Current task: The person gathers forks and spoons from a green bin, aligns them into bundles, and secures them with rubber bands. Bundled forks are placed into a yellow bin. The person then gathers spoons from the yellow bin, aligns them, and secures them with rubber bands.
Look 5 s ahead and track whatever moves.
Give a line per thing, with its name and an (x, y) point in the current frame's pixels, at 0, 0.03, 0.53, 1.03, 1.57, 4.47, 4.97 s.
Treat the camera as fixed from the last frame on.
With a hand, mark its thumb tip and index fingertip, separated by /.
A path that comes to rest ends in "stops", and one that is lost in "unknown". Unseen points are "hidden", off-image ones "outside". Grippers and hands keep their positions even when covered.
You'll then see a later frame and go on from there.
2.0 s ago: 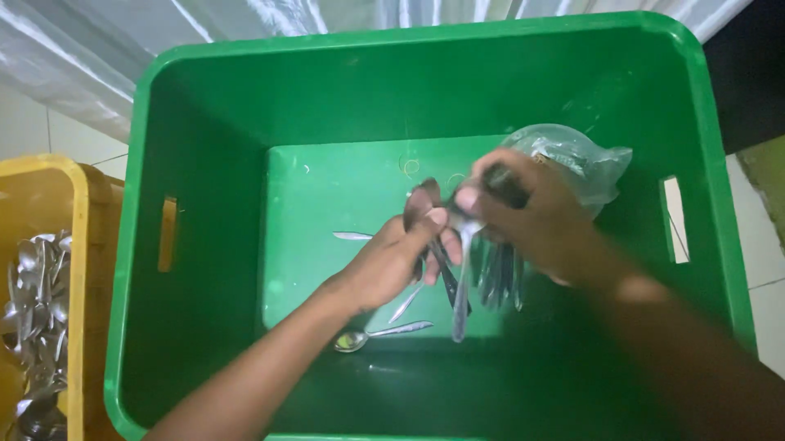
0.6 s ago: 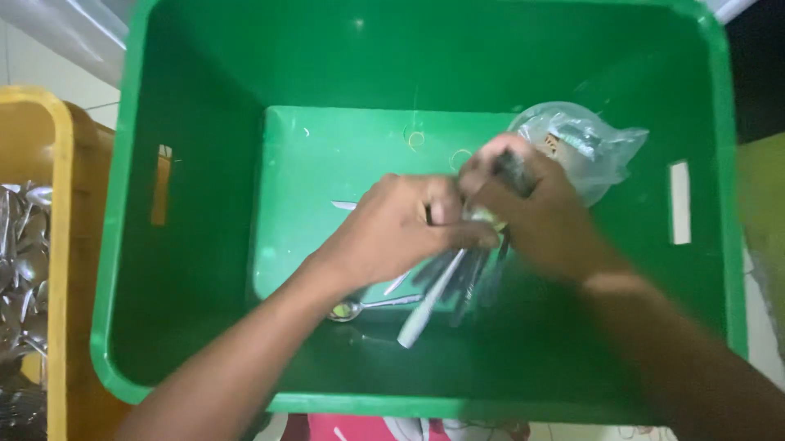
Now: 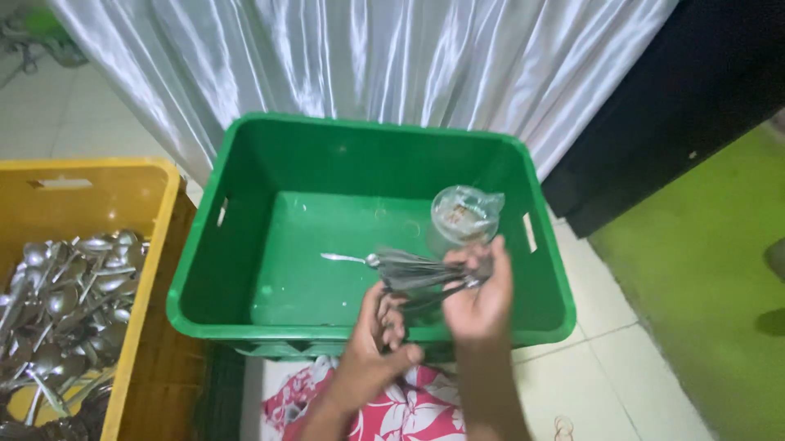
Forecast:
bundle of metal spoons: (429, 273) (427, 277) (375, 357) (371, 373) (351, 421) hidden hidden
left hand: (422, 344)/(401, 287) (427, 349)/(402, 299) (385, 366)/(397, 373) (365, 367)/(372, 392) (357, 400)/(372, 398) unknown
right hand: (499, 241)/(481, 241) (495, 250)/(475, 260) (395, 407)/(411, 397) (390, 422)/(384, 384) (419, 409)/(424, 397) (482, 250)/(494, 244) (477, 217)/(481, 222)

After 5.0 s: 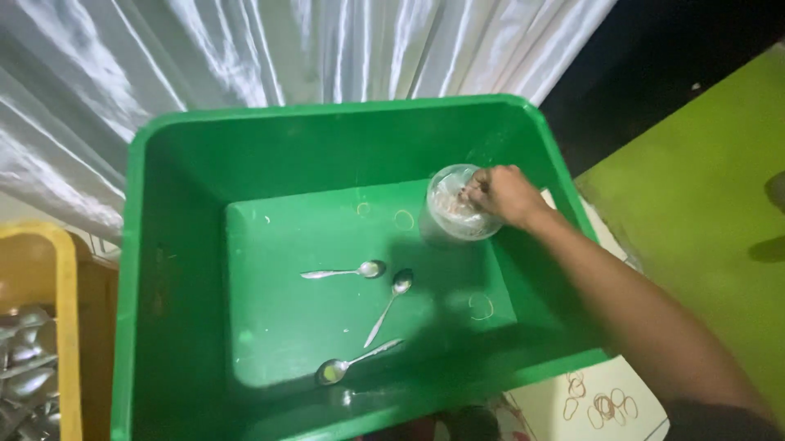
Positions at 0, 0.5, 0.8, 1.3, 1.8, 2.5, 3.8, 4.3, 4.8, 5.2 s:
bundle of metal spoons: hidden (393, 411) (363, 440) outside outside outside outside outside outside outside
rubber band: (466, 194) (521, 280) outside outside outside outside outside outside outside outside
right hand: (471, 197)/(475, 200) (542, 303)/(545, 303) outside/(465, 388) outside/(408, 388) outside/(385, 357) outside outside outside outside outside

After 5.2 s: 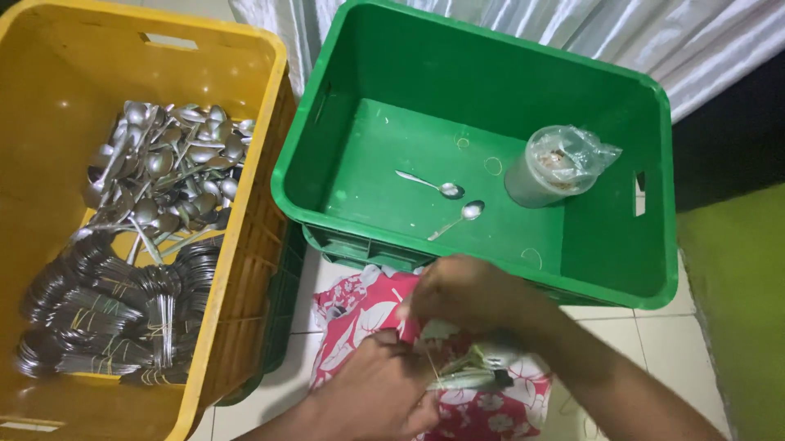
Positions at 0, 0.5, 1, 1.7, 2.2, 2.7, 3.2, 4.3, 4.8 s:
bundle of metal spoons: (456, 371) (366, 282) (387, 280) (455, 372) (397, 285) (419, 294) (423, 317) (411, 302) (417, 299)
rubber band: (429, 358) (388, 321) (437, 296) (425, 332) (397, 347) (466, 309) (420, 304) hidden (453, 292)
left hand: (429, 398)/(439, 360) (347, 273)/(376, 288) (383, 311)/(389, 292) (444, 383)/(425, 347) (386, 304)/(397, 299) (417, 332)/(415, 312) (408, 350)/(404, 313) (407, 334)/(413, 336) (408, 337)/(400, 315)
right hand: (418, 310)/(442, 327) (450, 421)/(442, 402) (433, 322)/(448, 235) (421, 326)/(418, 318) (439, 371)/(431, 366) (485, 279)/(467, 244) (407, 290)/(402, 279) (547, 392)/(536, 388) (440, 290)/(426, 264)

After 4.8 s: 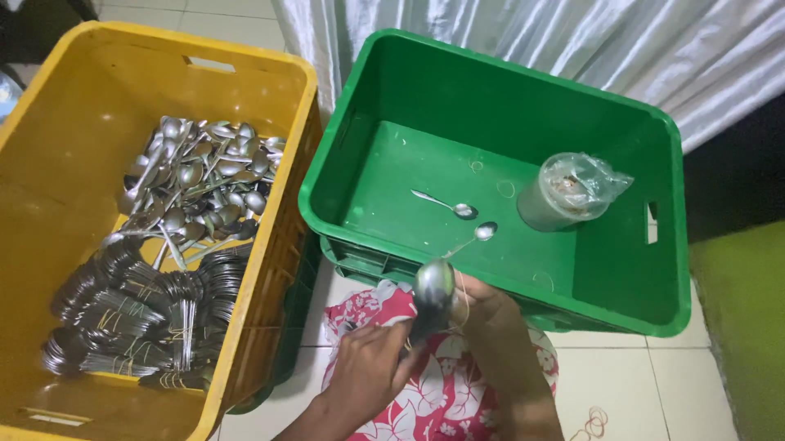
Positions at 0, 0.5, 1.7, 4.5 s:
bundle of metal spoons: (427, 312) (432, 332) (78, 351) hidden
left hand: (416, 349)/(410, 328) (413, 363)/(404, 353) (98, 345)/(111, 349) unknown
right hand: (449, 304)/(435, 279) (419, 325)/(414, 310) (445, 311)/(429, 277) (415, 236)/(406, 222)

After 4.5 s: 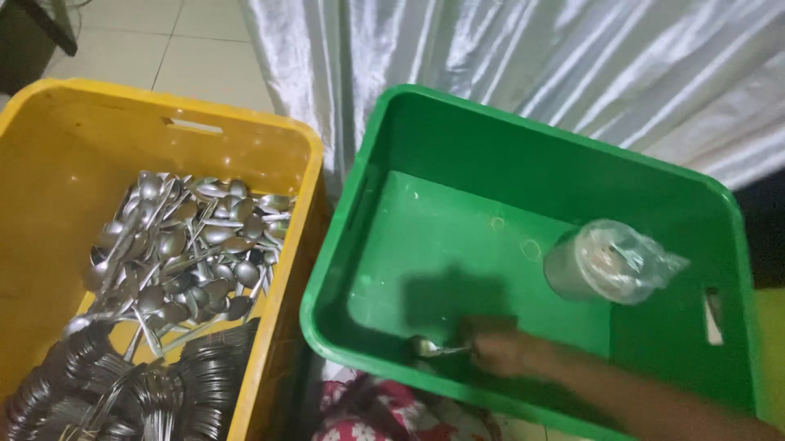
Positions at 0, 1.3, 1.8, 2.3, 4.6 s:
green plastic bin: (527, 269) (526, 232) (611, 217) (655, 237) (431, 295)
yellow plastic bin: (147, 269) hidden (131, 328) (144, 330) (168, 345)
clear plastic tub with bag of rubber bands: (604, 262) (604, 262) (604, 262) hidden (718, 281)
right hand: (434, 308)/(422, 282) (459, 358)/(466, 311) (659, 319)/(672, 290) (594, 297)/(575, 258) (718, 277)/(717, 267)

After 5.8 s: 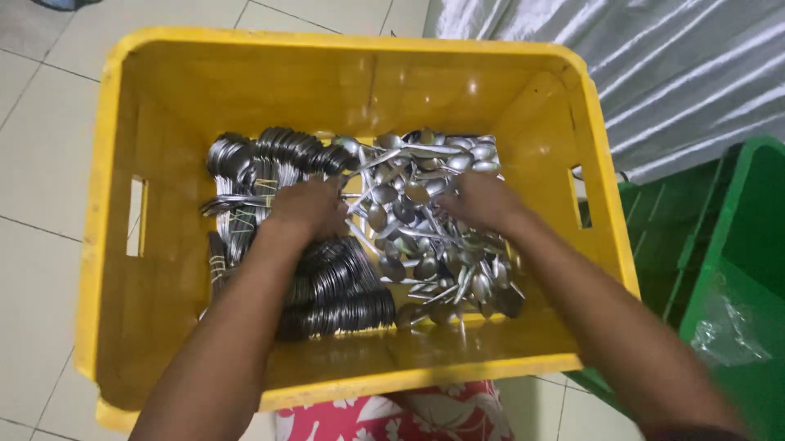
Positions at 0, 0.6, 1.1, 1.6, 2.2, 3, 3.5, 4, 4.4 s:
handful of metal spoons: hidden (550, 153) (531, 192) (572, 192) (565, 167) (588, 186) (581, 188) (558, 211) (578, 178)
left hand: (344, 209)/(331, 198) (356, 206)/(352, 203) (398, 211)/(402, 205) (420, 220)/(412, 203) (473, 172)/(474, 197) (483, 205)/(475, 209) (444, 228)/(444, 208) (488, 158)/(480, 155) (496, 217)/(494, 185)
right hand: (437, 204)/(464, 210) (543, 132)/(560, 134) (512, 160)/(506, 149) (576, 151)/(574, 127) (529, 173)/(540, 141) (599, 144)/(603, 117) (578, 151)/(592, 115) (547, 148)/(539, 168) (595, 151)/(599, 125)

